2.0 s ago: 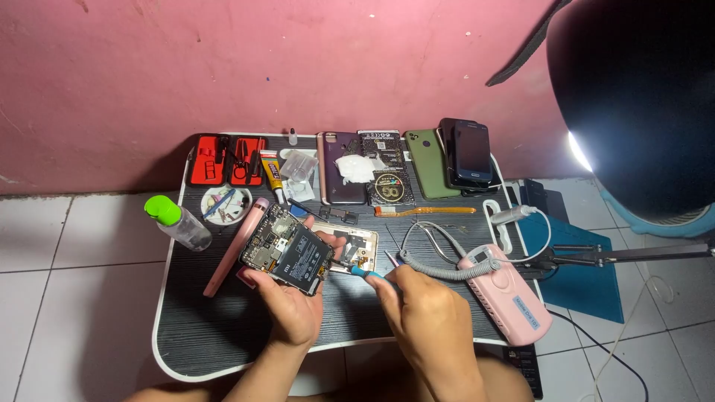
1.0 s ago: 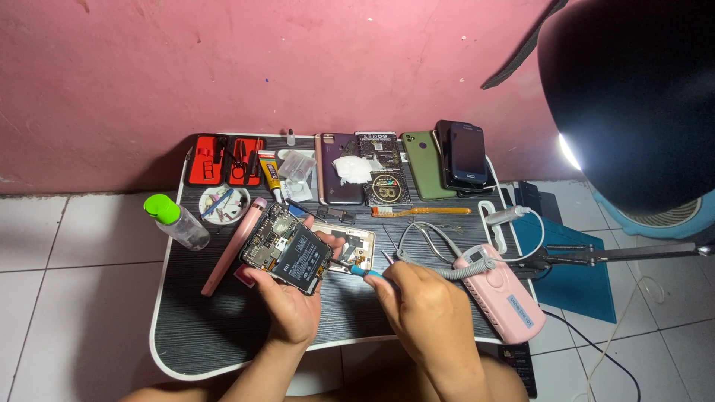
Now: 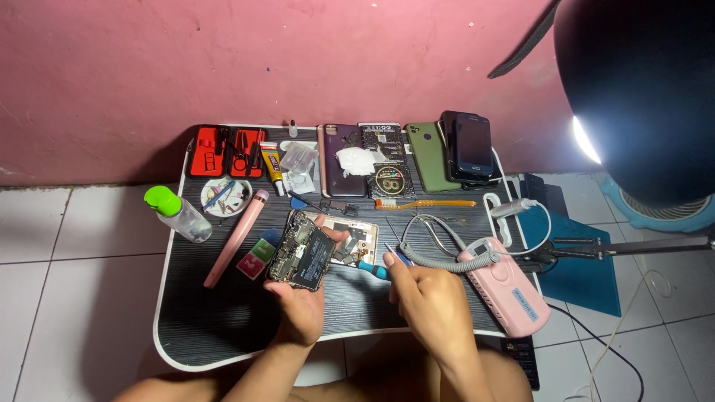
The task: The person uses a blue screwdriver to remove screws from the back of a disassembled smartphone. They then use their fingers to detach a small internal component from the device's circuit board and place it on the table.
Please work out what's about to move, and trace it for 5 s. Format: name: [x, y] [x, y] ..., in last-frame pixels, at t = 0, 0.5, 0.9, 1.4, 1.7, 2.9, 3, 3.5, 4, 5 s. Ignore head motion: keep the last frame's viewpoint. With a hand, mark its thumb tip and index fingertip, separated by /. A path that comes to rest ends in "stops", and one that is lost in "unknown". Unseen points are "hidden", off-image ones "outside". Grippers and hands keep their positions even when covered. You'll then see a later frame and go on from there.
opened smartphone with exposed battery: [302, 251] [281, 247] [276, 246] [275, 244] [277, 240] [280, 240] [281, 240] [283, 240] stops
blue screwdriver: [378, 271] [399, 258] [399, 244] [405, 244] [405, 251] [391, 254] [391, 253] [387, 256] [391, 253] [371, 268]
left hand: [267, 285]/[318, 221] [246, 278]/[295, 218] [239, 272]/[291, 213] [237, 272]/[292, 212] [237, 264]/[293, 209] [240, 262]/[298, 208] [239, 263]/[299, 208] [244, 264]/[300, 208] [248, 263]/[304, 208] [249, 266]/[309, 214]
right hand: [390, 256]/[397, 311] [391, 262]/[399, 250] [395, 250]/[398, 236] [401, 247]/[403, 236] [393, 257]/[444, 231] [379, 263]/[420, 236] [378, 263]/[420, 237] [374, 265]/[414, 244] [377, 262]/[416, 246] [382, 272]/[398, 276]

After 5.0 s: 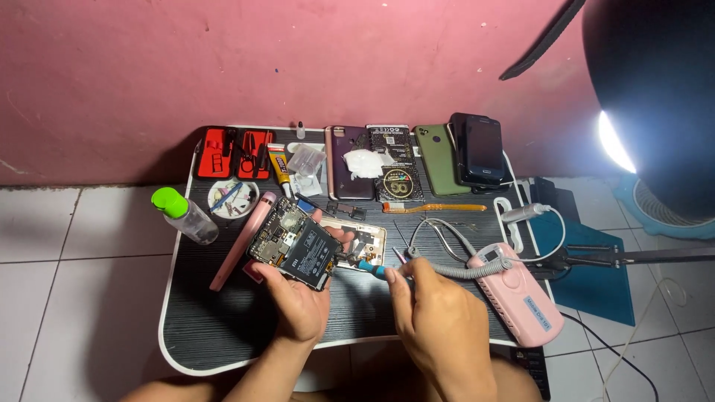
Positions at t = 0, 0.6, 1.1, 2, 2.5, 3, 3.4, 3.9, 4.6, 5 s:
opened smartphone with exposed battery: [294, 243] [296, 245] [296, 244] [294, 244] [293, 244] [317, 266] [302, 257] [279, 256] [284, 256] [274, 255]
blue screwdriver: [380, 271] [379, 277] [381, 277] [379, 282] [376, 281] [389, 286] [417, 268] [417, 193] [393, 220] [393, 220]
left hand: [256, 268]/[317, 214] [257, 268]/[317, 215] [258, 269]/[318, 217] [256, 269]/[318, 217] [253, 269]/[316, 215] [283, 313]/[348, 248] [264, 291]/[316, 220] [241, 286]/[300, 220] [250, 278]/[302, 218] [238, 275]/[295, 218]
right hand: [391, 276]/[408, 280] [383, 284]/[405, 291] [382, 281]/[405, 286] [384, 296]/[393, 276] [379, 288]/[388, 282] [402, 264]/[409, 325] [442, 254]/[424, 301] [427, 203]/[434, 210] [405, 263]/[403, 262] [361, 300]/[368, 310]

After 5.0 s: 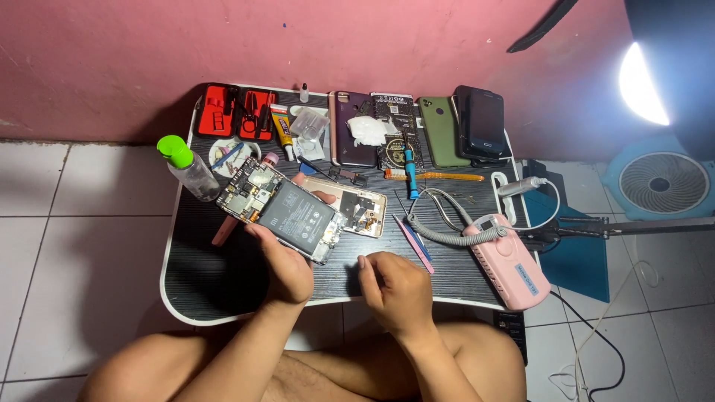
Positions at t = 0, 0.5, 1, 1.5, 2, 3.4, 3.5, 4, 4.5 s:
opened smartphone with exposed battery: [281, 210] [268, 201] [313, 211] [319, 212] [317, 200] stops
small black phone component: [349, 176] [346, 175] [371, 166] [370, 215] [364, 208] [340, 228] [336, 234] [329, 223] [324, 220]
orange toothbrush: [433, 175] [433, 175] [433, 175] [433, 175] [433, 175] [370, 248] [366, 263] [370, 256] [361, 256]
left hand: [247, 227]/[301, 177] [253, 204]/[286, 182] [318, 207]/[289, 182] [324, 209]/[295, 186] [342, 215]/[337, 177] [287, 202]/[356, 186] [287, 203]/[356, 186] [278, 196]/[347, 180] [269, 197]/[339, 178]
right hand: [364, 260]/[369, 270] [366, 186]/[362, 176] [371, 185]/[375, 176] [377, 235]/[377, 228] [375, 231]/[375, 226] [397, 277]/[380, 249] [390, 293]/[374, 264] [383, 286]/[366, 259] [376, 288]/[359, 262]

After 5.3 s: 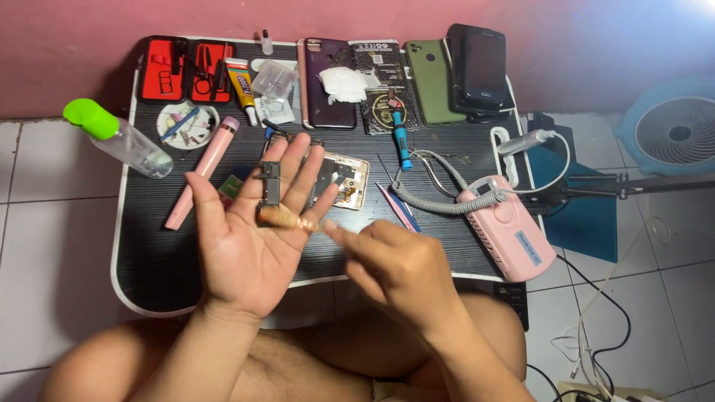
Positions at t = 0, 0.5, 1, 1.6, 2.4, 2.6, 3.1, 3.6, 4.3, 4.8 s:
opened smartphone with exposed battery: [279, 143] [279, 143] [279, 143] [279, 143] [279, 143] [279, 143] [279, 143] [279, 143] [279, 143] [278, 185]
small black phone component: [269, 192] [290, 192] [309, 196] [315, 186] [270, 211] [281, 210] [283, 209] [245, 208] [287, 214] [324, 192]
orange toothbrush: [325, 228] [327, 205] [346, 189] [369, 216] [412, 156] [436, 141] [341, 255] [384, 230] [409, 151] [409, 151]
left hand: [190, 177]/[281, 143] [247, 166]/[296, 139] [287, 166]/[311, 142] [254, 157]/[325, 125] [248, 182]/[295, 154] [274, 201]/[279, 152] [235, 199]/[286, 165] [235, 201]/[244, 168] [268, 204]/[256, 205] [310, 218]/[253, 170]
right hand: [353, 255]/[331, 227] [358, 229]/[340, 205] [374, 222]/[361, 190] [403, 240]/[374, 217] [428, 185]/[424, 154] [448, 168]/[441, 140] [366, 290]/[343, 259] [398, 259]/[390, 236] [299, 237]/[305, 193] [332, 211]/[344, 188]

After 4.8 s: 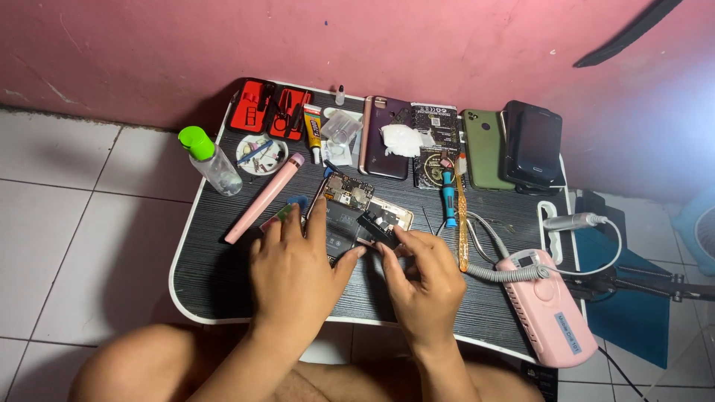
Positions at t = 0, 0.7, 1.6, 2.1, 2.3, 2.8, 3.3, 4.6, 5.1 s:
opened smartphone with exposed battery: [340, 218] [317, 204] [379, 324] [369, 290] [370, 284] [373, 288] [374, 290] [370, 296] [357, 309]
small black phone component: [379, 231] [422, 229] [401, 267] [412, 244] [390, 240] [384, 243] [382, 245] [380, 244] [377, 252]
left hand: [359, 251]/[320, 200] [363, 231]/[308, 172] [309, 229]/[382, 269] [330, 232]/[388, 219] [361, 243]/[385, 226] [368, 243]/[392, 228] [367, 241]/[392, 231] [363, 235]/[376, 261] [379, 259]/[360, 268]
right hand: [382, 249]/[398, 231] [416, 245]/[430, 228] [409, 289]/[404, 265] [423, 256]/[431, 231] [411, 255]/[421, 232] [396, 258]/[404, 232] [395, 260]/[401, 233] [403, 251]/[397, 245] [387, 267]/[379, 256]

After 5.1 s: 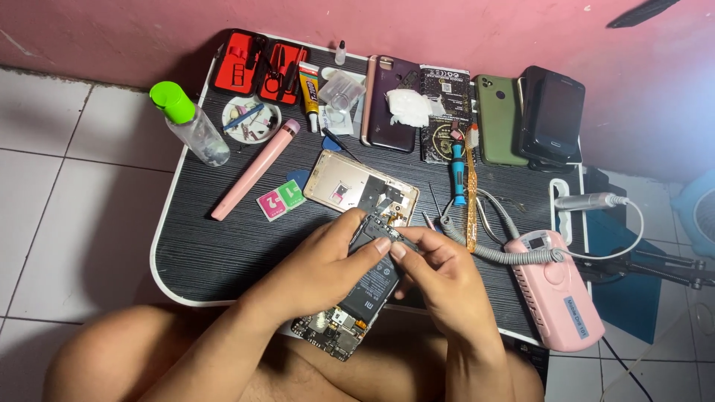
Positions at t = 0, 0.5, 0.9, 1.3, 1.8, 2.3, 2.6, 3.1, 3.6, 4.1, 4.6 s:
opened smartphone with exposed battery: [356, 288] [335, 199] [313, 194] [295, 192] [262, 178] [264, 173] [267, 167] [283, 168] [286, 174] [343, 211] [346, 208]
blue screwdriver: [458, 174] [458, 174] [458, 167] [457, 160] [473, 200] [473, 176] [442, 158] [423, 148] [425, 148] [432, 205] [437, 211]
small black phone component: [383, 232] [388, 243] [363, 240] [326, 257] [296, 242] [300, 230] [302, 224] [310, 221] [315, 224] [356, 262] [361, 261]
left hand: [386, 241]/[365, 250] [383, 267]/[402, 203] [348, 253]/[367, 240] [322, 258]/[358, 212] [296, 202]/[334, 191] [301, 183]/[340, 182] [299, 184]/[316, 172] [302, 189]/[263, 139] [301, 193]/[294, 142] [357, 221]/[363, 208] [370, 231]/[371, 223]
right hand: [394, 249]/[384, 236] [383, 248]/[381, 247] [366, 260]/[362, 265] [444, 174]/[464, 156] [468, 225]/[480, 162] [450, 183]/[520, 157] [411, 173]/[480, 139] [398, 165]/[455, 129] [398, 165]/[458, 130] [420, 215]/[468, 192] [424, 221]/[479, 199]

